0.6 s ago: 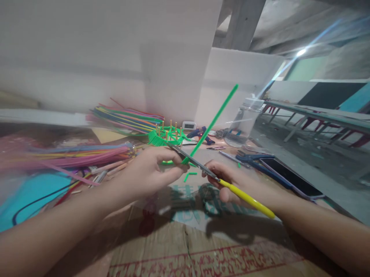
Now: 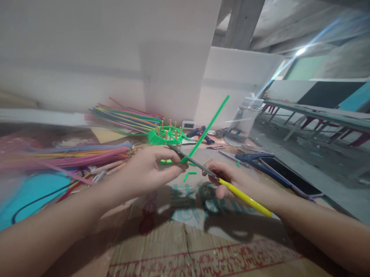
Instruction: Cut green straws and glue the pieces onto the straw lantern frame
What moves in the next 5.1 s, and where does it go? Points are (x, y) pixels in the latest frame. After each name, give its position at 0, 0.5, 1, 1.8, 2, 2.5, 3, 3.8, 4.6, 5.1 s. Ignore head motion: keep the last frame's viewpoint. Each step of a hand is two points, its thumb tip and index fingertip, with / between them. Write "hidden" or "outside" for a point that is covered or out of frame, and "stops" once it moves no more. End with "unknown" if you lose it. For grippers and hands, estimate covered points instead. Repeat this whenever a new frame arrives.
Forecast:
scissors with yellow and red handles: (220, 180) (218, 177) (207, 185) (206, 188) stops
long green straw: (208, 129) (194, 144) (196, 156) (196, 156) (193, 158) (198, 151) (204, 158) (200, 155) stops
short green straw piece: (184, 160) (184, 159) (182, 165) (186, 170) (187, 171) (190, 174) (188, 174) hidden hidden (188, 174)
left hand: (184, 167)/(186, 172) (186, 165)/(183, 171) (182, 167)/(179, 174) (185, 171)/(184, 174) (187, 174)/(186, 177) (188, 174)/(187, 179) (188, 176)/(191, 179) (187, 175)/(187, 165) (187, 174)/(187, 181) (189, 180)/(190, 177)
right hand: (214, 196)/(205, 179) (205, 189)/(206, 176) (213, 189)/(198, 180) (196, 158)/(190, 155) (197, 157)/(195, 157) (192, 166)/(196, 161) (188, 169)/(188, 169) (186, 172)/(187, 176) (187, 171)/(191, 176) (188, 167)/(193, 172)

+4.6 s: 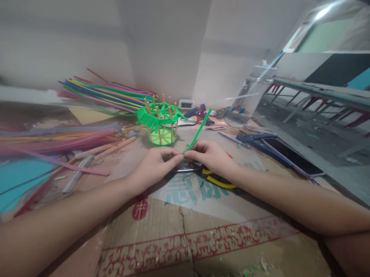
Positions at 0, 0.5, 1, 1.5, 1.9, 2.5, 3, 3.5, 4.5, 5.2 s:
scissors with yellow and red handles: (204, 172) (204, 172) (204, 172) (204, 172) (204, 172) (204, 172) (204, 172) (204, 172) (204, 170) (224, 153)
long green straw: (198, 133) (196, 134) (195, 134) (197, 133) (197, 134) (198, 131) (199, 133) (199, 135) (197, 126) hidden
short green straw piece: hidden (185, 156) (184, 159) (185, 157) (183, 157) (183, 152) hidden hidden (181, 151) (167, 118)
left hand: (184, 157)/(184, 164) (186, 163)/(187, 160) (186, 163)/(187, 166) (186, 164)/(187, 164) (186, 163)/(187, 165) (184, 157)/(183, 166) (186, 159)/(185, 167) (187, 161)/(187, 164) (183, 155)/(180, 165) (171, 126)/(172, 135)
right hand: (183, 154)/(188, 158) (185, 149)/(190, 154) (182, 154)/(189, 159) (182, 152)/(190, 156) (183, 153)/(189, 158) (184, 155)/(186, 157) (183, 155)/(186, 156) (183, 156)/(185, 157) (218, 172)/(195, 163) (211, 164)/(206, 148)

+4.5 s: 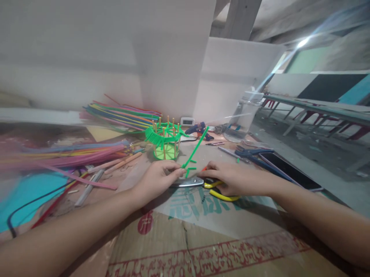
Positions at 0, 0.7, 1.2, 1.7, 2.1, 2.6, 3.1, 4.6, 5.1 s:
scissors with yellow and red handles: (205, 184) (221, 168) (217, 182) (218, 182) (219, 183) (218, 184) (208, 175) (202, 185) (202, 185)
long green straw: (197, 147) (188, 110) (206, 130) (209, 135) (204, 137) (194, 138) hidden (195, 157) (196, 158)
short green straw piece: (184, 166) (172, 139) (183, 156) (185, 160) (185, 161) (186, 162) (183, 157) (185, 168) (188, 172)
left hand: (185, 170)/(183, 179) (176, 146)/(176, 153) (184, 162)/(185, 167) (184, 167)/(187, 171) (184, 167)/(185, 172) (185, 167)/(189, 171) (186, 163)/(183, 174) (186, 172)/(185, 178) (188, 176)/(191, 180)
right hand: (219, 187)/(197, 178) (210, 178)/(206, 164) (213, 199)/(202, 178) unknown

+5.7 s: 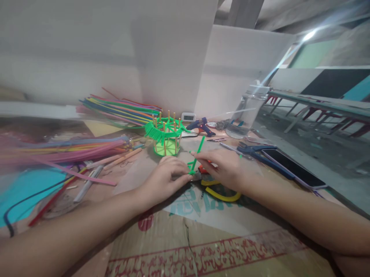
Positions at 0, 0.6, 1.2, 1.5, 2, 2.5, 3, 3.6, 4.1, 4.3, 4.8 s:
short green straw piece: (191, 172) (189, 167) (188, 165) (187, 165) (188, 167) (189, 169) hidden hidden (189, 164) (189, 165) (189, 167)
left hand: (193, 177)/(192, 178) (190, 171)/(191, 175) (189, 168)/(189, 175) (189, 169)/(189, 174) (190, 170)/(192, 178) (186, 166)/(189, 167) (188, 169)/(189, 175) stops
right hand: (201, 162)/(195, 156) (190, 166)/(191, 168) (188, 166)/(193, 169) (188, 166)/(191, 169) (188, 165)/(192, 169) (189, 162)/(193, 167) (188, 166)/(190, 170) (188, 165)/(194, 169) (188, 165)/(190, 170) (188, 167)/(191, 169) (189, 163)/(193, 169)

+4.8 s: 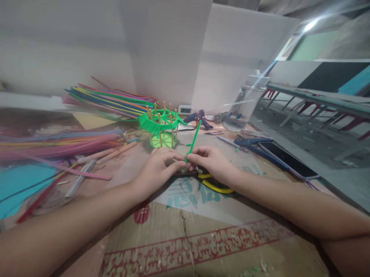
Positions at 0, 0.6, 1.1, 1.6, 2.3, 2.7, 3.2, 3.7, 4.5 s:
long green straw: (194, 140) (193, 140) (198, 141) (195, 139) (196, 142) (193, 140) (195, 143) (195, 143) (184, 131)
left hand: (186, 163)/(186, 166) (186, 166)/(188, 153) (186, 165)/(190, 155) (185, 166)/(188, 155) (186, 164)/(185, 170) (186, 163)/(184, 170) (188, 166)/(187, 169) (187, 165)/(187, 169) (182, 150)/(179, 161)
right hand: (186, 156)/(190, 162) (185, 158)/(190, 164) (186, 159)/(192, 164) (185, 158)/(190, 164) (184, 158)/(189, 163) (185, 159)/(189, 164) (185, 159)/(191, 161) (184, 160)/(189, 161) (216, 173)/(191, 166)

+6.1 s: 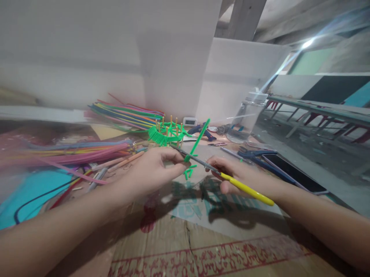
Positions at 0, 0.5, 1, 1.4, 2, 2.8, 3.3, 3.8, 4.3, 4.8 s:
scissors with yellow and red handles: (222, 175) (222, 175) (223, 176) (222, 166) (208, 181) stops
long green straw: (199, 139) (199, 139) (198, 140) (196, 146) (196, 146) (195, 153) (194, 157) (191, 158) stops
left hand: (185, 165)/(188, 170) (183, 166)/(186, 169) (186, 165)/(185, 170) (190, 164)/(186, 170) (183, 167)/(182, 170) (188, 170)/(187, 173) (186, 169)/(189, 168) (187, 170)/(188, 160) (191, 171)/(190, 172) (191, 173)/(191, 178)
right hand: (218, 192)/(207, 174) (221, 197)/(207, 175) (213, 189)/(211, 178) (213, 178)/(208, 166) (211, 177)/(204, 173) (204, 141)/(202, 142) (190, 168)/(193, 169) stops

